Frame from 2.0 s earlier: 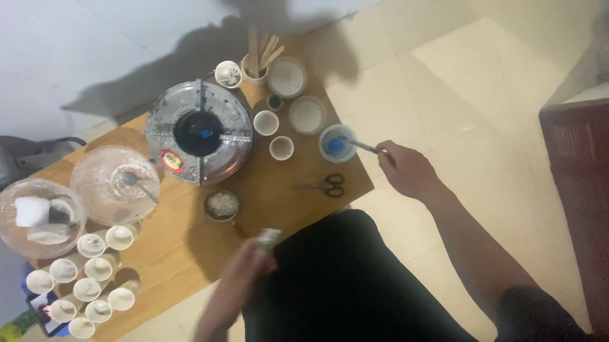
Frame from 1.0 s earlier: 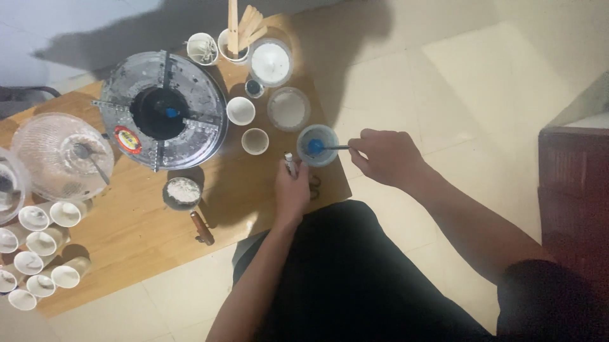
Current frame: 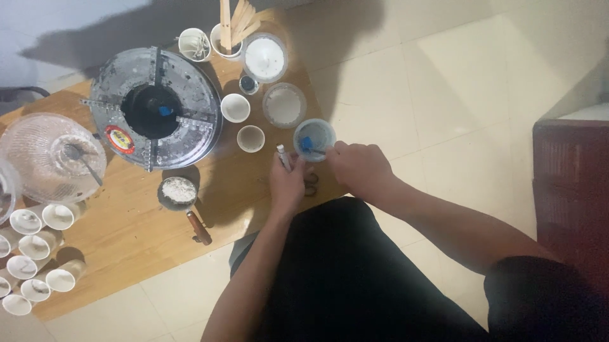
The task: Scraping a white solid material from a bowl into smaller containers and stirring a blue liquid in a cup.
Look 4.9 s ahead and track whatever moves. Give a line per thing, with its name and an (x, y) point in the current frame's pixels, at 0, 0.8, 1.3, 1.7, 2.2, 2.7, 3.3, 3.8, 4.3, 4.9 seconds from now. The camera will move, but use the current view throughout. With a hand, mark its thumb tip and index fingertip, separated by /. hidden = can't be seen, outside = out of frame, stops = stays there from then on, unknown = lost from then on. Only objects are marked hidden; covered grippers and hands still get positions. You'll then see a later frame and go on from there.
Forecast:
thin metal spatula: (323, 152) (324, 150) (329, 146) (330, 131) (336, 143) (333, 152) (333, 148) (338, 130) (333, 138) (329, 144)
right hand: (340, 166)/(343, 164) (343, 167)/(343, 164) (335, 141)/(347, 161) (341, 132)/(355, 141) (347, 145)/(359, 157) (343, 151)/(353, 162) (341, 151)/(354, 155) (350, 136)/(354, 135) (341, 142)/(341, 145) (333, 147)/(344, 159)

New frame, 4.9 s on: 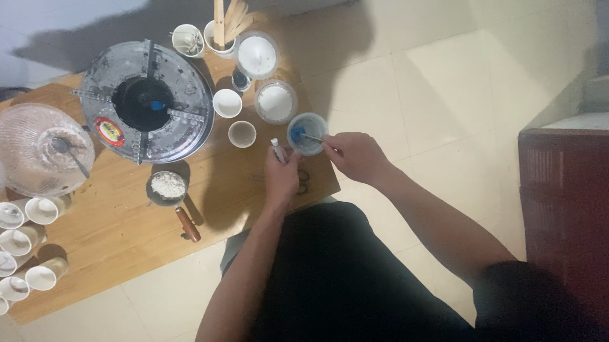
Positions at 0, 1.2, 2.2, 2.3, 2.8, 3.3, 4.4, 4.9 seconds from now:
right hand: (323, 143)/(333, 155) (326, 154)/(322, 147) (329, 142)/(324, 139) (331, 141)/(326, 138) (329, 147)/(329, 149) (329, 144)/(341, 155) (319, 144)/(328, 155) (318, 145)/(327, 157)

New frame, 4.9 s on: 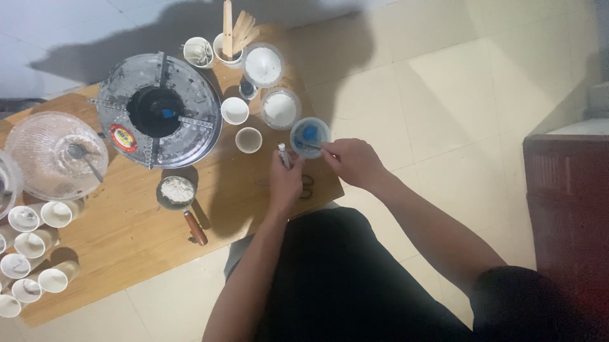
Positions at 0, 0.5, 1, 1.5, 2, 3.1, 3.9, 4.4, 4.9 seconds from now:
small lighter: (285, 156) (283, 157) (265, 172) (221, 184) (158, 170) (110, 180) (118, 246) (122, 249) (121, 253)
thin metal spatula: (317, 147) (318, 147) (334, 143) (294, 142) (199, 148) (182, 125) (168, 115) stops
small blue gel chunk: hidden hidden hidden (267, 136) (174, 139) (164, 120) (161, 114) stops
left hand: (302, 154)/(297, 157) (304, 154)/(296, 160) (278, 160)/(266, 165) (209, 167)/(230, 195) (147, 154)/(170, 184) (93, 171)/(133, 178) (115, 239)/(136, 237) (119, 243)/(143, 242) (118, 248)/(140, 250)
right hand: (322, 150)/(331, 162) (327, 148)/(332, 160) (343, 142)/(339, 141) (314, 142)/(306, 142) (216, 147)/(217, 147) (201, 126)/(202, 141) (174, 120)/(181, 119) stops

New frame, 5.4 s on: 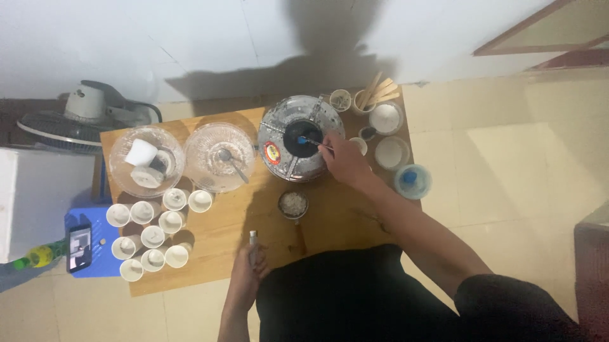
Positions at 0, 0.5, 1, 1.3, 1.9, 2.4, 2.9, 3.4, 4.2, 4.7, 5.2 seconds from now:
small lighter: (253, 247) (250, 248) (275, 236) (282, 237) (286, 239) (284, 240) (268, 248) (265, 240) (268, 199) (293, 182) (291, 180)
thin metal spatula: (316, 143) (318, 142) (340, 153) (319, 150) (317, 155) (327, 161) (328, 167) (346, 164) (369, 163) stops
small wooden-handled pan of white flakes: (293, 204) (293, 204) (293, 204) (293, 204) (293, 205) (294, 202) (278, 203) (278, 189) (282, 148) (310, 138) (303, 135)
left hand: (251, 243)/(265, 249) (248, 240)/(256, 250) (297, 238)/(291, 238) (304, 238)/(289, 234) (306, 240)/(295, 238) (302, 239)/(293, 234) (290, 243)/(283, 239) (295, 230)/(276, 250) (294, 195)/(281, 210) (317, 181)/(310, 187) (314, 177)/(311, 178)
right hand: (322, 147)/(325, 148) (322, 145)/(326, 147) (348, 154)/(346, 152) (331, 159)/(330, 154) (320, 159)/(319, 152) (330, 170)/(331, 163) (342, 174)/(340, 167) (364, 176)/(363, 170) (386, 177)/(384, 171) stops

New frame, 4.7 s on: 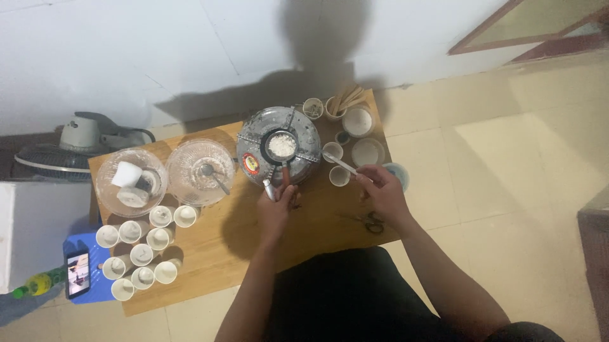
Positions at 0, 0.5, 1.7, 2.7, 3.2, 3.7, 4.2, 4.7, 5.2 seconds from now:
small lighter: (269, 190) (271, 189) (275, 186) (279, 183) (279, 182) (274, 183) (275, 183) (275, 199) (272, 209)
thin metal spatula: (343, 164) (343, 167) (340, 170) (338, 171) (338, 159) (320, 155) (315, 147) (321, 164) (320, 174)
small wooden-handled pan of white flakes: (282, 146) (278, 144) (278, 144) (278, 143) (277, 141) (276, 141) (277, 142) (280, 157) (282, 163)
left hand: (292, 186)/(287, 193) (291, 183)/(290, 185) (290, 181)/(284, 185) (294, 180)/(287, 191) (293, 177)/(286, 186) (292, 177)/(284, 182) (292, 178)/(284, 187) (299, 196)/(290, 201) (294, 203)/(290, 205)
right hand: (358, 176)/(357, 171) (357, 178)/(356, 172) (358, 182)/(357, 176) (357, 181)/(356, 176) (347, 168)/(347, 161) (332, 160)/(330, 154) (334, 149)/(327, 145) (340, 165)/(330, 160) (339, 176)/(332, 174)

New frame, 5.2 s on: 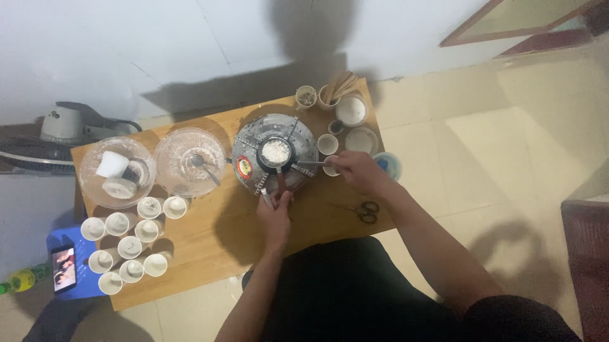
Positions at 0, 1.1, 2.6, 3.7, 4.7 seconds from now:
small lighter: (266, 199) (263, 199) (263, 202) (265, 194) (231, 236)
thin metal spatula: (315, 163) (315, 163) (315, 165) (316, 164) (340, 173)
left hand: (288, 193)/(284, 195) (286, 189)/(273, 200) (281, 189)/(274, 200) (287, 182)/(279, 192) (248, 226)/(244, 239)
right hand: (335, 165)/(327, 163) (336, 165)/(326, 160) (333, 165)/(330, 170) (333, 167)/(326, 166) (358, 192)/(354, 175)

